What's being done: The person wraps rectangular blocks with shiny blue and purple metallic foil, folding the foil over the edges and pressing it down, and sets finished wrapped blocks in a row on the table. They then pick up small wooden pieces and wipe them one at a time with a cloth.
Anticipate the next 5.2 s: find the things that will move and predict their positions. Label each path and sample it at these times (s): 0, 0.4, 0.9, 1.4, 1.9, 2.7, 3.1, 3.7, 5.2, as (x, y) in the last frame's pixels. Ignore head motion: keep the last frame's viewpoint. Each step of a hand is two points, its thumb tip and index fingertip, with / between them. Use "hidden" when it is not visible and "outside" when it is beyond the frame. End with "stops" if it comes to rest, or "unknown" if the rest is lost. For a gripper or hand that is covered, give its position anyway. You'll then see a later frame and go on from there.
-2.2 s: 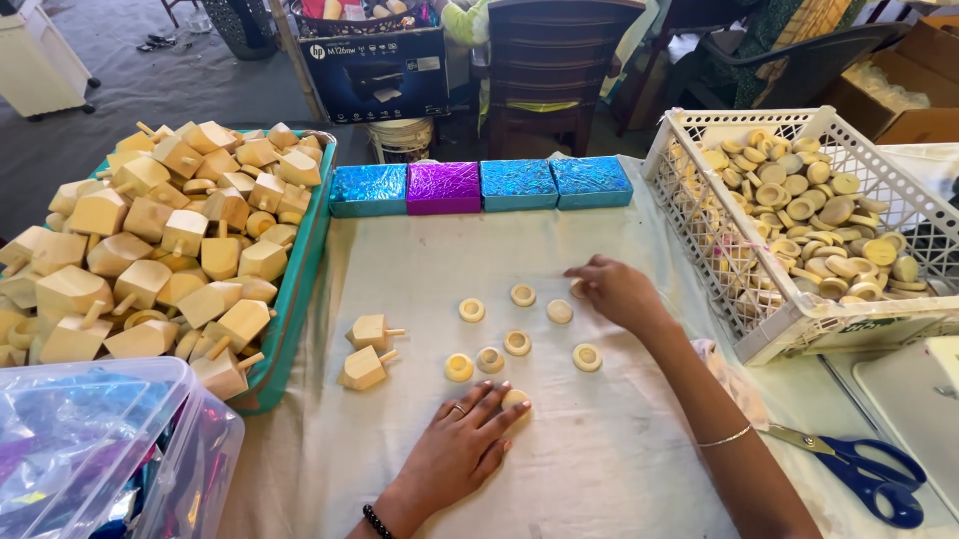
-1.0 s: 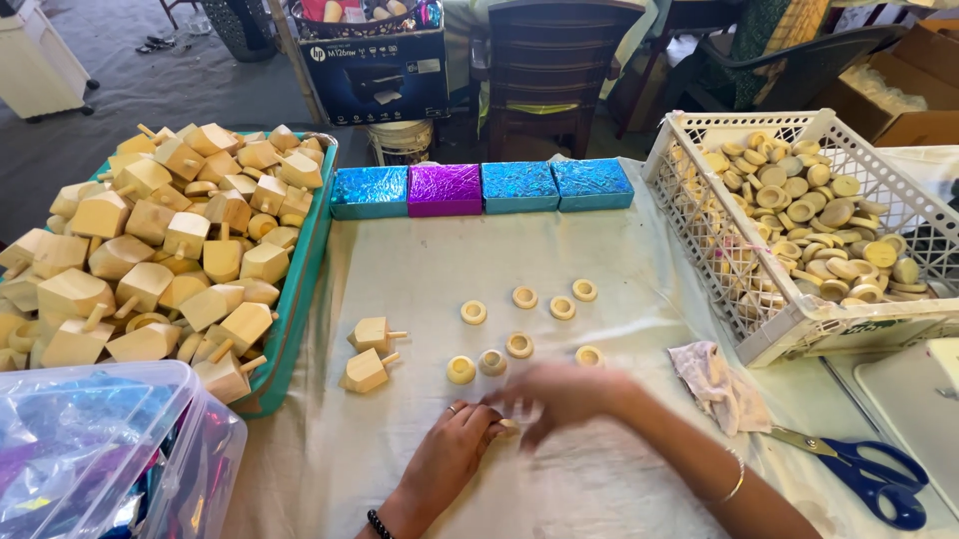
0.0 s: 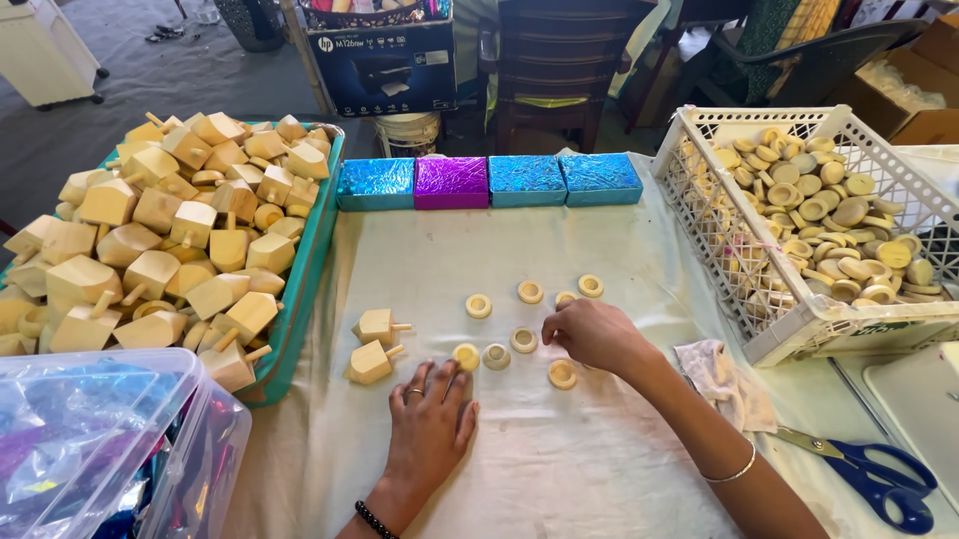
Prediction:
yellowish wooden disc: (466, 356) (466, 356) (466, 356) (466, 356) (466, 356) (466, 356) (449, 261) (442, 265) (442, 265)
round wooden disc: (530, 290) (530, 290) (530, 290) (530, 290) (522, 304) (438, 265) stops
round wooden disc: (562, 373) (562, 373) (562, 373) (562, 373) (562, 373) (562, 373) (562, 373) (565, 372) (513, 307)
round wooden disc: (565, 299) (565, 299) (565, 299) (565, 299) (565, 299) (565, 299) (565, 299) (565, 299) (516, 310)
round wooden disc: (523, 340) (523, 340) (523, 340) (523, 340) (523, 340) (523, 340) (523, 340) (523, 340) (507, 318)
round wooden disc: (595, 354) (595, 354) (595, 354) (595, 354) hidden hidden hidden hidden (520, 302)
right hand: (558, 344)/(551, 345) (596, 316)/(580, 299) (645, 304)/(629, 274) (628, 334)/(611, 296) (526, 324)/(514, 300) (463, 310)/(443, 281) (466, 273)/(448, 254) (575, 387)/(548, 350) (523, 323)/(505, 301)

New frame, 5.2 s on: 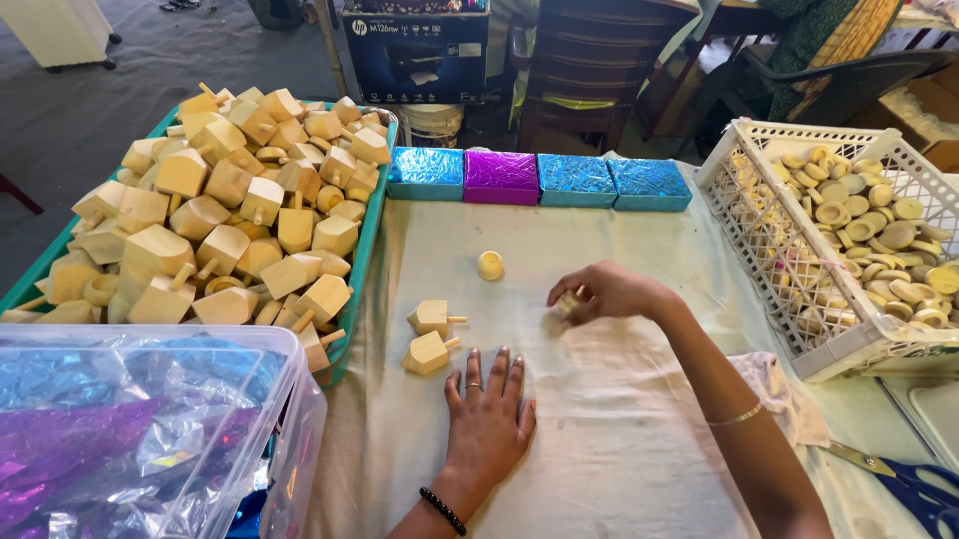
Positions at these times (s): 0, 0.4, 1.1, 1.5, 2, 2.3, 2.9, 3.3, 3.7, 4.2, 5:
small pale pink cloth: (779, 397) (779, 397) (779, 397) (779, 397) (779, 397) (781, 393) (710, 356) (718, 355) (711, 361) stops
yellowish wooden disc: (490, 262) (490, 262) (490, 262) (490, 262) (490, 262) (490, 262) (503, 266) (558, 310) (453, 292) (429, 285) (473, 309)
round wooden disc: (491, 274) (491, 274) (491, 274) (491, 274) (491, 274) (491, 274) (473, 285) (461, 292) (450, 298) (439, 284) (450, 282)
round wooden disc: (563, 310) (584, 294) (603, 300) (523, 358) hidden hidden hidden hidden hidden hidden hidden
left hand: (529, 403)/(514, 359) (529, 403)/(512, 362) (527, 404)/(510, 367) (534, 415)/(524, 417) (535, 410)/(520, 419) (542, 410)/(528, 417) (508, 279)/(491, 247) (540, 311)/(554, 299) (455, 310)/(453, 281) (450, 311)/(446, 287) (464, 337)/(452, 292)
right hand: (570, 327)/(552, 303) (588, 314)/(571, 290) (610, 324)/(596, 300) (534, 380)/(504, 361) (886, 201)/(939, 144) (752, 377)/(756, 344) (671, 346)/(669, 336) stops

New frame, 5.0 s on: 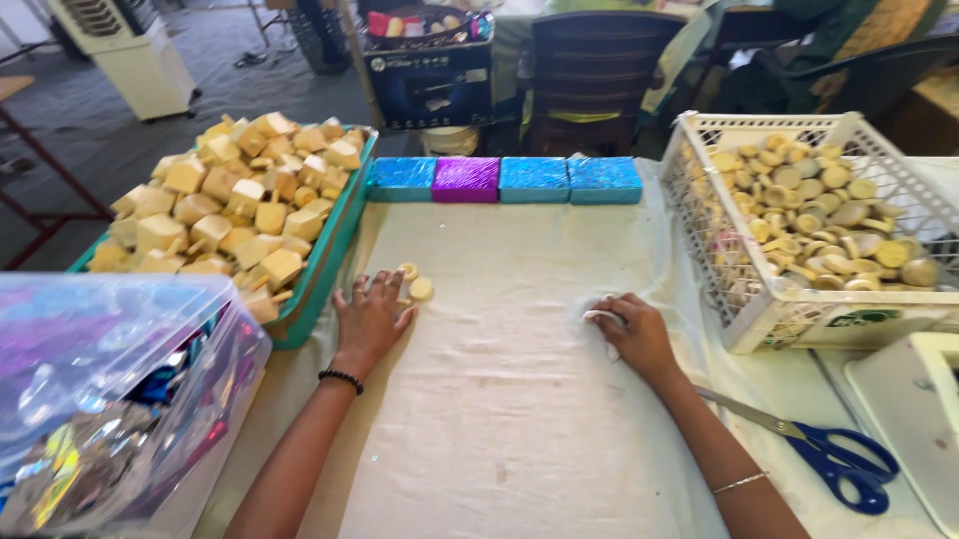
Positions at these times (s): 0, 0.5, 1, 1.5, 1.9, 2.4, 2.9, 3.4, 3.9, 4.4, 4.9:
small pale pink cloth: (601, 322) (603, 314) (514, 339) (522, 357) (535, 338) (530, 389) (519, 359) (525, 390) (519, 357) (520, 355) (523, 394)
yellowish wooden disc: (421, 289) (478, 313) (500, 358) (511, 357) (513, 357) (515, 358) (511, 365) (526, 357) stops
left hand: (412, 313)/(401, 274) (481, 328)/(475, 299) (498, 359)/(519, 345) (509, 363)/(524, 375) (514, 367)/(519, 376) (513, 361)/(521, 378) (512, 374)/(522, 365) (518, 370)/(520, 347) (519, 373)/(519, 359) (520, 370)/(521, 356) (516, 372)/(514, 351)
right hand: (599, 317)/(597, 306) (598, 320)/(594, 310) (519, 372)/(509, 354) (528, 364)/(524, 349) (521, 369)/(517, 349) (531, 356)/(528, 348) (530, 380)/(517, 358) (539, 358)/(532, 348) (528, 372)/(524, 351) (534, 366)/(528, 344) (536, 361)/(526, 354)

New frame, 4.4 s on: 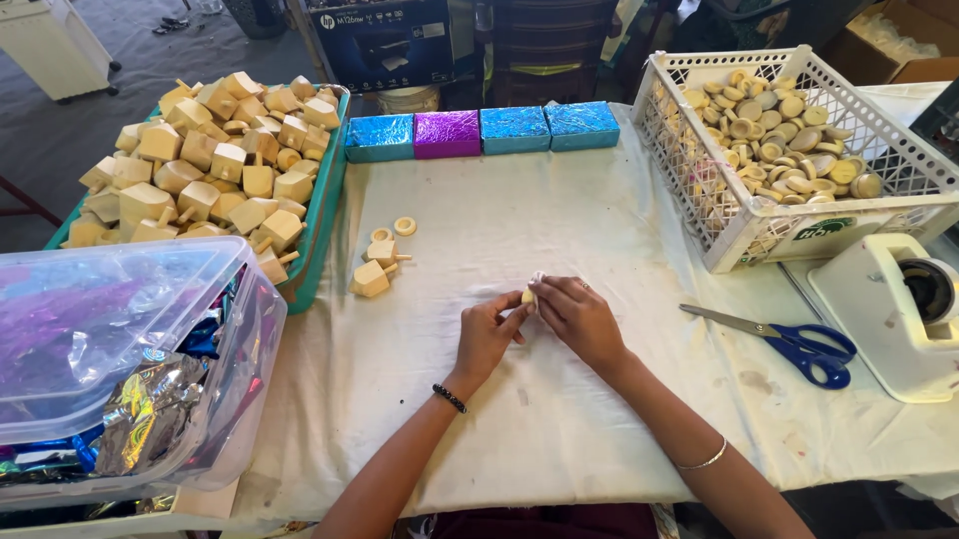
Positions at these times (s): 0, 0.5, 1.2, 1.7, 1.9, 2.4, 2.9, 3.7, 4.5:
small pale pink cloth: (538, 283) (541, 322) (542, 325) (544, 319) (545, 320) (540, 311) (526, 295) (531, 321) (533, 299)

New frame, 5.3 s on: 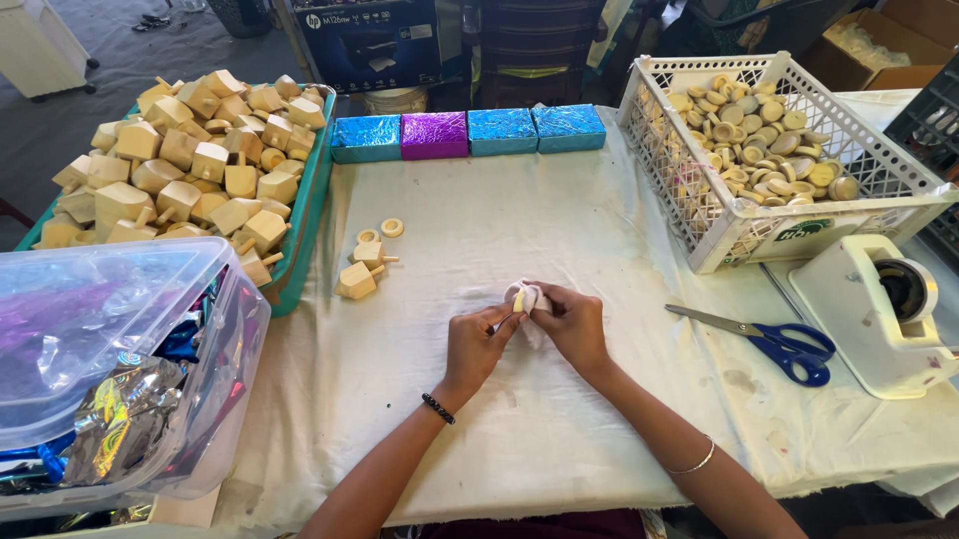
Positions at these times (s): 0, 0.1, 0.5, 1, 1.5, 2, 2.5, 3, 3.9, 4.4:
small pale pink cloth: (530, 310) (536, 316) (520, 289) (534, 319) (524, 294) (525, 295) (516, 290) (518, 292) (518, 289) (528, 320)

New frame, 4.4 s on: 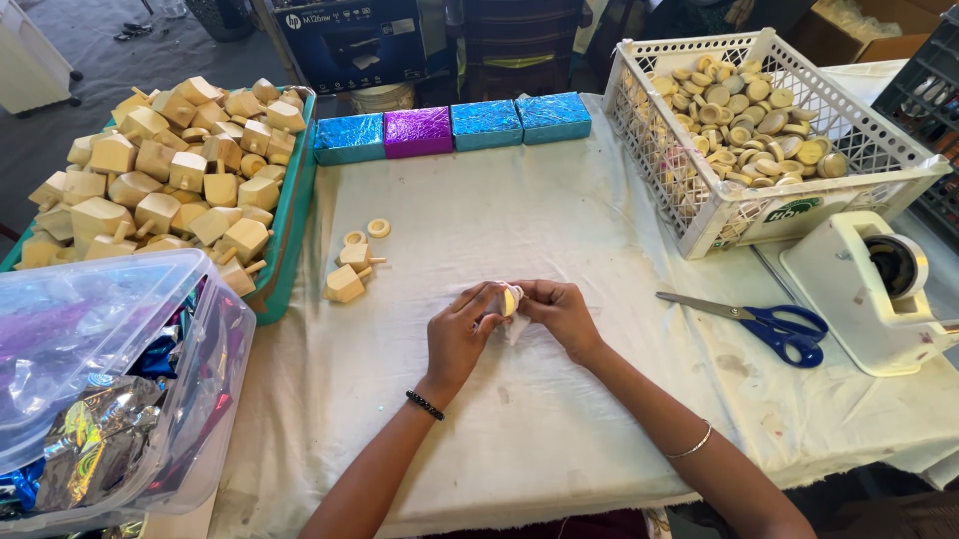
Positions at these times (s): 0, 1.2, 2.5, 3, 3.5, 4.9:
small pale pink cloth: (515, 314) (526, 283) (502, 274) (498, 289) (508, 291) (514, 326)
left hand: (504, 316)/(500, 280) (505, 302)/(510, 293) (498, 297)/(506, 287) (503, 307)/(505, 298) (514, 322)/(505, 294) (512, 318)/(512, 286)
right hand: (518, 300)/(507, 286) (523, 307)/(527, 309) (516, 299)/(514, 282) (520, 306)/(514, 283) (521, 304)/(516, 282) (522, 296)/(509, 290)

